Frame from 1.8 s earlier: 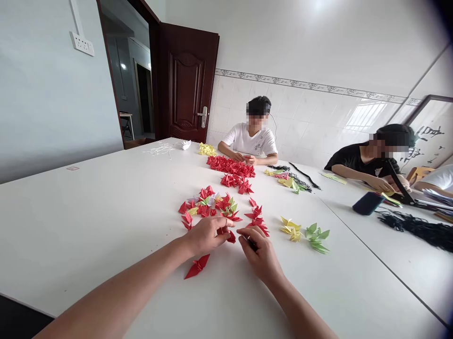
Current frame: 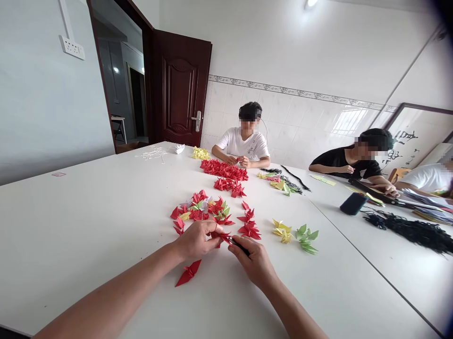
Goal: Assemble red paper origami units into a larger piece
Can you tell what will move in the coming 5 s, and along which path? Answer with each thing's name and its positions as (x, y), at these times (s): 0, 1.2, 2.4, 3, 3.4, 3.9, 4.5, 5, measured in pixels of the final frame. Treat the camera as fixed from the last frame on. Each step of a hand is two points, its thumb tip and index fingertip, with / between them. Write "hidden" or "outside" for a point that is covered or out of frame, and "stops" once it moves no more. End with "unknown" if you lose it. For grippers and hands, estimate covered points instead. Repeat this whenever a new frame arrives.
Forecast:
black thread snips: (240, 247) (265, 234) (238, 249) (240, 250) (271, 232) (271, 234) (269, 231) (238, 249)
red origami crane: (222, 237) (212, 244) (219, 243) (226, 245) (248, 230) (248, 230) hidden hidden
red origami crane: (188, 273) (188, 273) (188, 273) (188, 273) (188, 273) (190, 273) (216, 243) (218, 249)
left hand: (222, 240)/(225, 240) (215, 247)/(219, 249) (222, 246)/(232, 238) (224, 243)/(231, 230) (199, 252)/(206, 243) (196, 273)/(207, 263) (218, 240)/(223, 232) (222, 242)/(228, 234)
right hand: (231, 246)/(231, 253) (255, 228)/(260, 222) (231, 247)/(227, 244) (234, 247)/(232, 249) (262, 226)/(263, 234) (262, 228)/(263, 236) (260, 227)/(264, 224) (232, 250)/(227, 247)

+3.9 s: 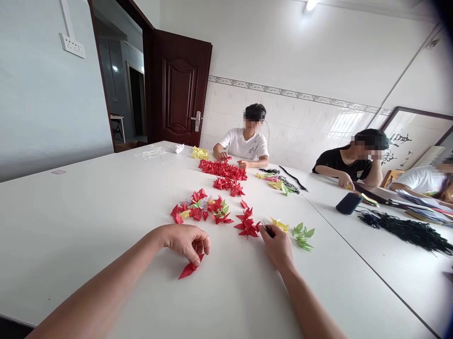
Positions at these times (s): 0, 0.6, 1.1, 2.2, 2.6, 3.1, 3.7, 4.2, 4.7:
black thread snips: (269, 231) (267, 228) (236, 245) (248, 242) (281, 228) (270, 230) (251, 234) (235, 244) (236, 244)
red origami crane: (190, 266) (215, 239) (217, 244) (235, 238) (269, 221) (257, 229) stops
red origami crane: (179, 225) (179, 225) (179, 225) (179, 225) (179, 225) (177, 226) (206, 221) (222, 233) (223, 236)
left hand: (196, 267)/(207, 258) (217, 236)/(222, 228) (221, 238)/(227, 230) (219, 230)/(222, 228) (192, 216)/(192, 219) (174, 233)/(182, 227) (203, 227)/(208, 229) (217, 235)/(221, 239) (219, 237)/(222, 242)
right hand: (260, 225)/(261, 233) (258, 224)/(262, 222) (231, 245)/(226, 243) (239, 240)/(238, 242) (271, 221)/(270, 225) (261, 225)/(260, 227) (242, 233)/(242, 221) (228, 244)/(224, 241) (228, 242)/(225, 244)

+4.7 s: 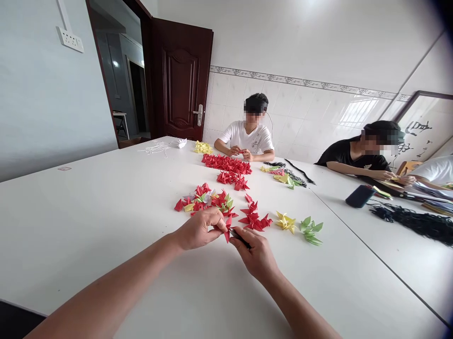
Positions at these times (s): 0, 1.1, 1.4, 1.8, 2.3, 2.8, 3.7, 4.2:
black thread snips: (241, 238) (239, 240) (238, 242) (239, 244) (264, 229) (259, 230) (243, 237) (245, 239)
red origami crane: (227, 231) (225, 227) (223, 229) (223, 237) (252, 221) (251, 220) hidden hidden
yellow origami crane: (188, 207) (188, 207) (188, 207) (188, 207) (188, 206) (187, 207) (227, 226) (227, 225)
left hand: (223, 231)/(226, 236) (222, 231)/(224, 225) (223, 235)/(225, 234) (225, 246)/(230, 242) (189, 209)/(188, 212) (185, 210)/(186, 210) (225, 232)/(224, 226) (229, 229)/(226, 223)
right hand: (233, 237)/(230, 239) (232, 240)/(230, 243) (232, 241)/(228, 245) (230, 243)/(229, 241) (253, 225)/(257, 231) (248, 228)/(251, 230) (236, 235)/(231, 231) (237, 236)/(232, 238)

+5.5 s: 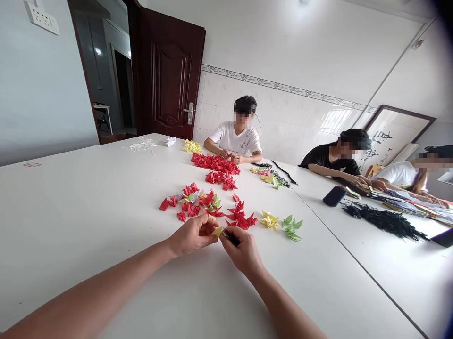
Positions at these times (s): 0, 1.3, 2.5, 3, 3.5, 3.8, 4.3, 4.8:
black thread snips: (231, 237) (275, 223) (233, 238) stops
yellow origami crane: (217, 232) (269, 219) (267, 222) stops
red origami crane: (164, 204) hidden (212, 226) (214, 229) stops
right hand: (221, 235)/(222, 241) (271, 225)/(273, 231) (225, 235)/(219, 238) (224, 235)/(221, 244) stops

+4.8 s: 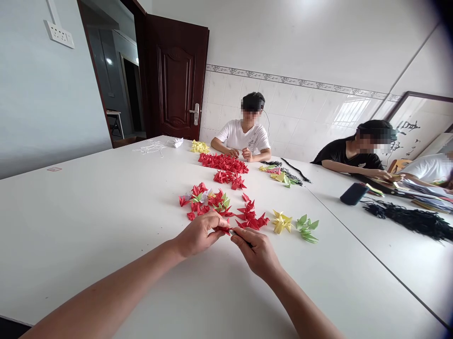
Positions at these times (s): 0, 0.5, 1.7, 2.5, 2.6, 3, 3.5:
black thread snips: (243, 239) (244, 241) (274, 222) (283, 223) stops
red origami crane: (224, 230) (226, 234) (260, 221) (262, 242) stops
left hand: (225, 232)/(231, 230) (227, 242)/(233, 235) (190, 214)/(195, 214) (208, 257)/(213, 238) (206, 274)/(210, 244) (146, 227)/(147, 211) (104, 284)/(127, 246)
right hand: (234, 235)/(231, 243) (230, 241)/(232, 237) (265, 221)/(264, 225) (275, 217)/(274, 219) (277, 217)/(275, 219) (277, 220)/(277, 222) (275, 221)/(276, 224)

